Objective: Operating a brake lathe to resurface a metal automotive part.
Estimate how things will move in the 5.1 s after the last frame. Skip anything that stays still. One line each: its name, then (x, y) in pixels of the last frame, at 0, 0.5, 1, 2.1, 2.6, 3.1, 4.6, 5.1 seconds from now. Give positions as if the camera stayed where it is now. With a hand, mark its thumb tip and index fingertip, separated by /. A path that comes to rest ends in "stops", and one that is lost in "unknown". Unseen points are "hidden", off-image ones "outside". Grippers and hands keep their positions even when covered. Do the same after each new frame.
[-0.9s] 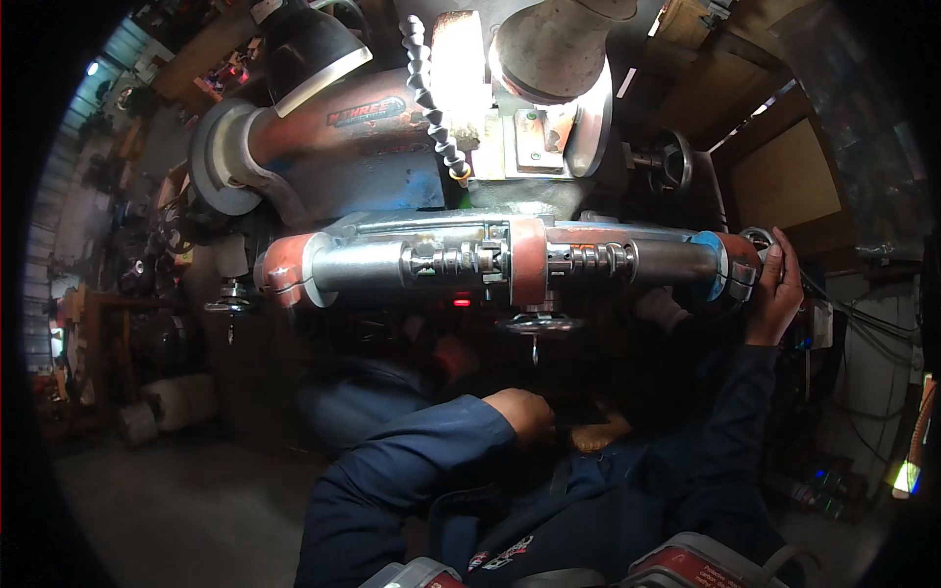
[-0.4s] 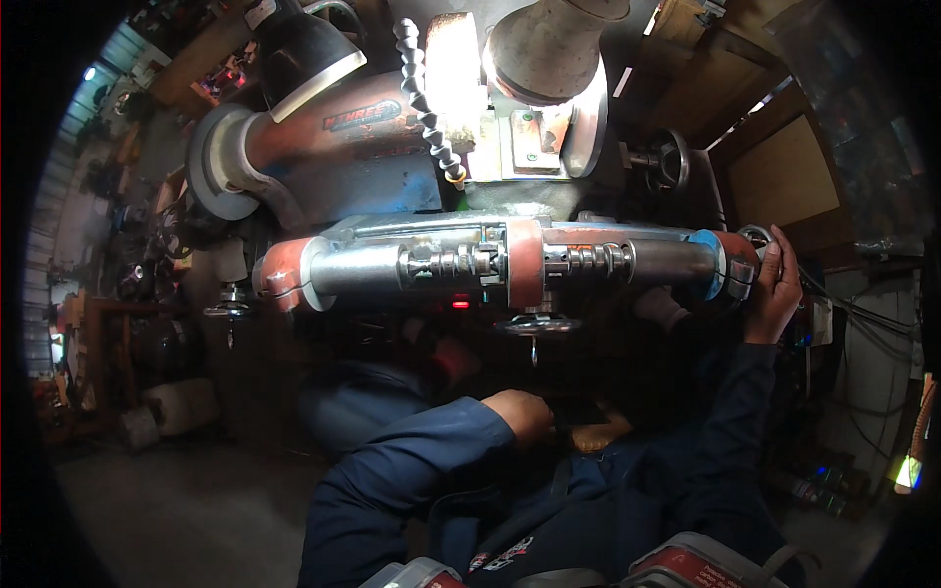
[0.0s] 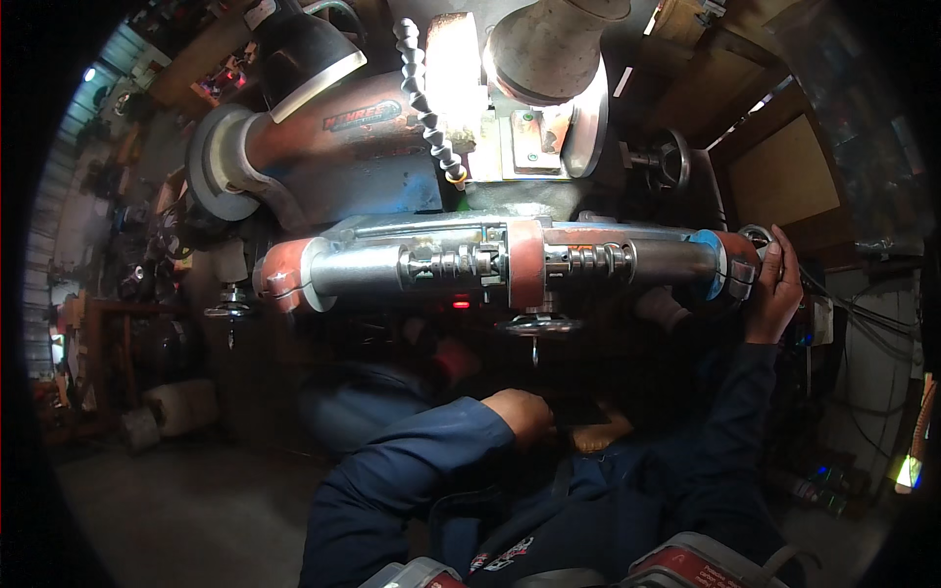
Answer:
left hand: (533, 444)/(535, 435) (538, 431)/(532, 426) (540, 434)/(533, 422) (528, 419)/(525, 409) (534, 450)/(543, 424) (246, 261)/(269, 230) (472, 366)/(465, 363) (458, 363)/(448, 361)
right hand: (777, 243)/(775, 226) (777, 243)/(774, 227) (775, 243)/(773, 226) (776, 243)/(773, 227) (773, 245)/(773, 224) (779, 331)/(788, 322) (776, 328)/(768, 321) (742, 387)/(745, 383)

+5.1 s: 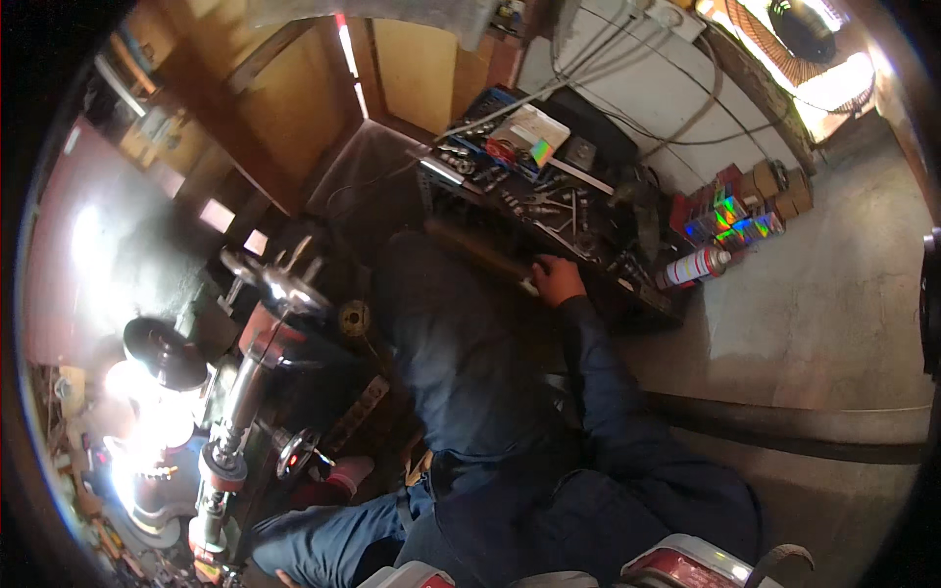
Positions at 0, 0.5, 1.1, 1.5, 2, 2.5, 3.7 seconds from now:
small metal hex key: hidden hidden hidden (631, 261) (648, 230) (663, 156) (184, 551)
left hand: (368, 467)/(365, 470) (351, 462)/(350, 462) (321, 455)/(322, 450) (291, 462)/(291, 453) (267, 487)/(265, 476) (275, 572)/(272, 570) (188, 526)/(178, 512)
right hand: (532, 267)/(536, 257) (646, 232)/(656, 220) (635, 256)/(642, 257) (637, 246)/(638, 250) (655, 218)/(658, 215) (669, 146)/(663, 153) (196, 553)/(191, 552)

